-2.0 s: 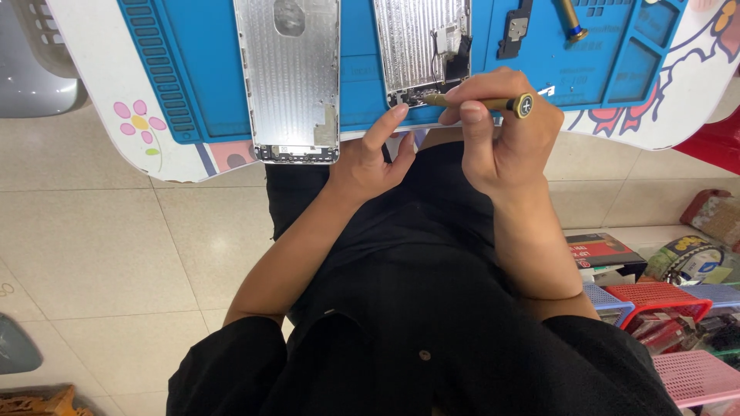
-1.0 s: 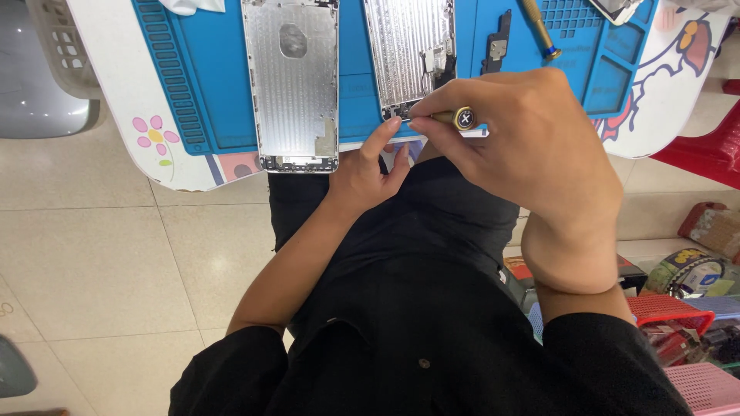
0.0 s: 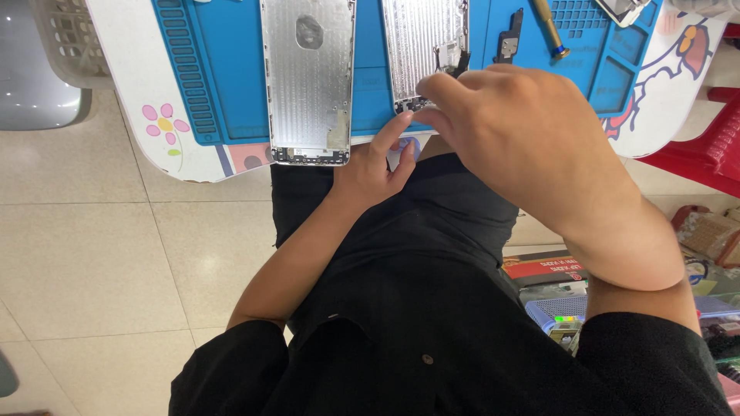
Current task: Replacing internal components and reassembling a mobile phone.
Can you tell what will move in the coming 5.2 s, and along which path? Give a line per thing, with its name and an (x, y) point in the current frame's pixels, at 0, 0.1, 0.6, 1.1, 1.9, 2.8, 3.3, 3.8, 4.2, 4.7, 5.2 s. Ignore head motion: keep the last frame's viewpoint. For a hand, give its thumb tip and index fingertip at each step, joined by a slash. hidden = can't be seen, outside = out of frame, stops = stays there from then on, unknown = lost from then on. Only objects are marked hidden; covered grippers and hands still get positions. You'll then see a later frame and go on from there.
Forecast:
gold precision screwdriver with black band: (430, 105) (430, 107) (454, 111) (497, 97) (482, 121) (577, 136) (630, 101) (615, 101) (610, 103) stops
left hand: (413, 142)/(404, 112) (412, 142)/(406, 112) (412, 140)/(406, 109) (414, 142)/(405, 111) (415, 140)/(407, 114) (414, 140)/(403, 108) (416, 146)/(403, 107) (486, 155)/(509, 121) (527, 149)/(556, 96) (554, 128)/(561, 62) (561, 118)/(565, 57)
right hand: (428, 133)/(442, 97) (431, 139)/(427, 96) (455, 122)/(435, 87) (492, 97)/(496, 89) (462, 121)/(465, 109) (584, 150)/(576, 129) (636, 104)/(631, 90) (619, 101)/(620, 92) (609, 102)/(610, 93) (596, 97)/(602, 89) (597, 97)/(603, 89)

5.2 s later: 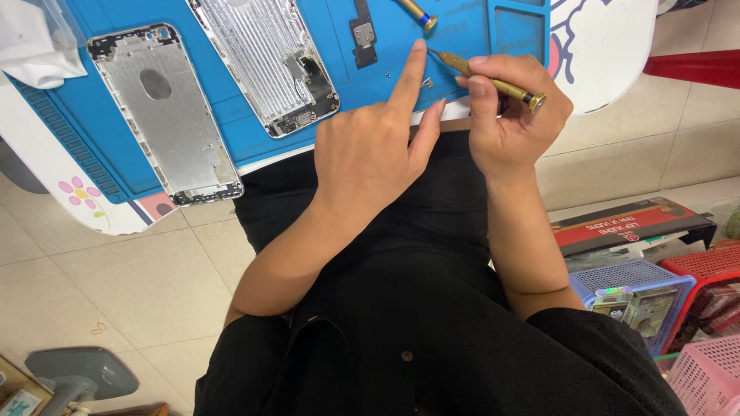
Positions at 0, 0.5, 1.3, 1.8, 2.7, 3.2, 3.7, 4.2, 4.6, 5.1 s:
gold precision screwdriver with black band: (489, 79) (497, 77) (498, 78) (493, 78) (335, 155) (341, 155) (339, 154) (340, 152) (293, 148) (240, 142)
left hand: (441, 106)/(419, 40) (439, 100)/(417, 45) (425, 81)/(414, 39) (413, 114)/(408, 74) (337, 167)/(309, 138) (337, 163)/(310, 141) (337, 163)/(310, 142) (338, 165)/(310, 142) (333, 164)/(310, 142) (335, 167)/(317, 137)
right hand: (474, 74)/(482, 62) (487, 74)/(495, 60) (490, 76)/(497, 62) (487, 81)/(494, 64) (326, 165)/(330, 142) (332, 165)/(338, 144) (328, 163)/(334, 142) (329, 160)/(335, 139) (277, 147)/(269, 135) (250, 145)/(231, 131)

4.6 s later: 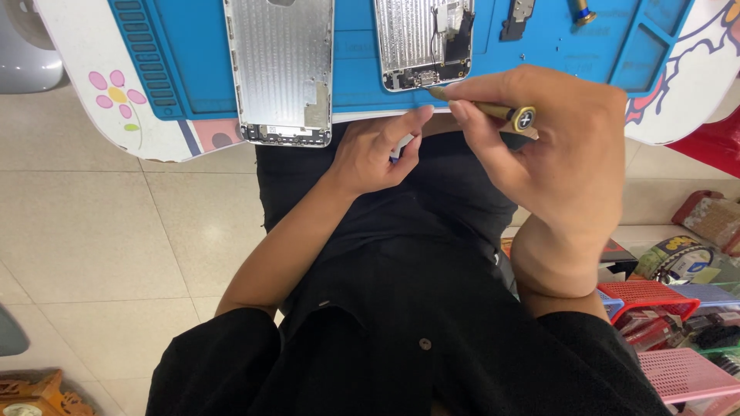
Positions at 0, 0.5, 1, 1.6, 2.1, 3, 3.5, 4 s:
gold precision screwdriver with black band: (483, 106) (443, 84) (466, 89) (494, 96) (517, 124) (510, 112) (502, 115) (500, 113)
left hand: (416, 138)/(428, 107) (414, 141)/(429, 104) (413, 141)/(429, 105) (418, 144)/(431, 109) (408, 162)/(424, 142) (379, 121)/(401, 87) stops
right hand: (457, 101)/(459, 85) (446, 91)/(450, 67) (429, 114)/(399, 79) (471, 93)/(485, 48) (511, 115)/(566, 69) (520, 101)/(566, 82) (508, 103)/(558, 83) (502, 100)/(550, 80)

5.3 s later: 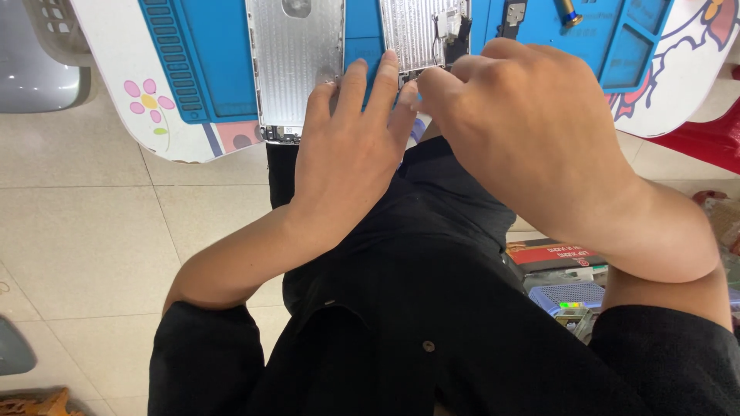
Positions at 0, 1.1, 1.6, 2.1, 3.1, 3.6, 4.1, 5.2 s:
gold precision screwdriver with black band: hidden (520, 101) (505, 130) (499, 135) (491, 131) (484, 133) (491, 128) (558, 104)
left hand: (397, 120)/(399, 84) (411, 113)/(411, 77) (421, 89)/(415, 84) (423, 88)/(415, 89) (392, 41)/(386, 40) (394, 20)/(397, 22) (385, 1)/outside (462, 52)/(498, 20)
right hand: (442, 117)/(456, 103) (507, 100)/(513, 95) (495, 125)/(502, 119) (487, 132)/(494, 127) (482, 128)/(489, 121) (476, 133)/(484, 126) (493, 129)/(491, 120) (557, 118)/(559, 101)

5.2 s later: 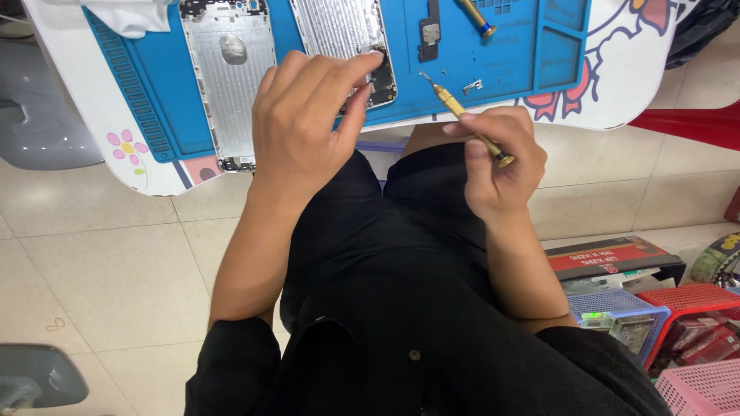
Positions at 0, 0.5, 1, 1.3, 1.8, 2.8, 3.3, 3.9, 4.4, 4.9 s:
gold precision screwdriver with black band: (468, 120) (543, 100) (551, 85) (548, 79) (539, 79) (543, 80) (545, 70) (539, 50) (532, 38) (505, 22)
left hand: (360, 88)/(373, 59) (437, 14)/outside (460, 21)/outside (472, 84)/(492, 43) (476, 103)/(478, 56) (473, 91)/(473, 48) (470, 120)/(482, 71) (456, 190)/(474, 164) (415, 215)/(425, 190) (403, 226)/(413, 205)
right hand: (470, 133)/(469, 117) (549, 114)/(548, 98) (564, 93)/(557, 79) (559, 81)/(552, 70) (548, 81)/(541, 70) (554, 86)/(548, 70) (556, 84)/(550, 65) (515, 76)/(518, 62) (501, 81)/(507, 59) (483, 81)/(488, 59)

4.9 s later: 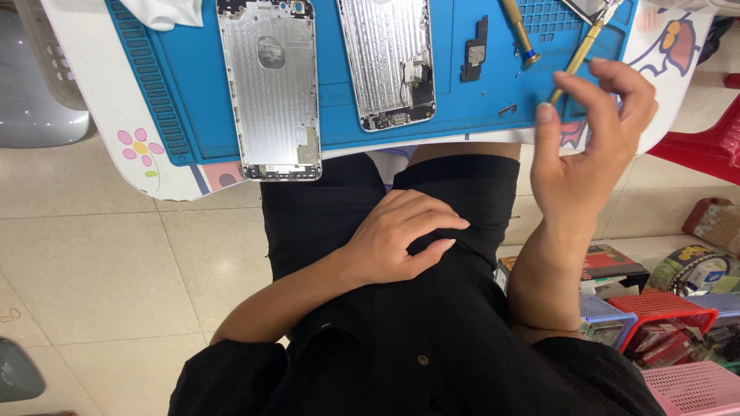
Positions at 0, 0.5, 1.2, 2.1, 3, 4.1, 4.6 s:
gold precision screwdriver with black band: (577, 58) (572, 67) (574, 73) (607, 63) (587, 73) (587, 81) hidden
left hand: (448, 247)/(461, 227) (438, 243)/(449, 226) (446, 242)/(456, 224) (453, 245)/(464, 226) (462, 241)/(473, 223) (446, 238)/(457, 218) (426, 200)/(430, 179)
right hand: (544, 111)/(555, 92) (576, 86)/(572, 67) (558, 95)/(548, 99) (583, 110)/(594, 102) (562, 121)/(566, 116) (535, 318)/(540, 319) unknown

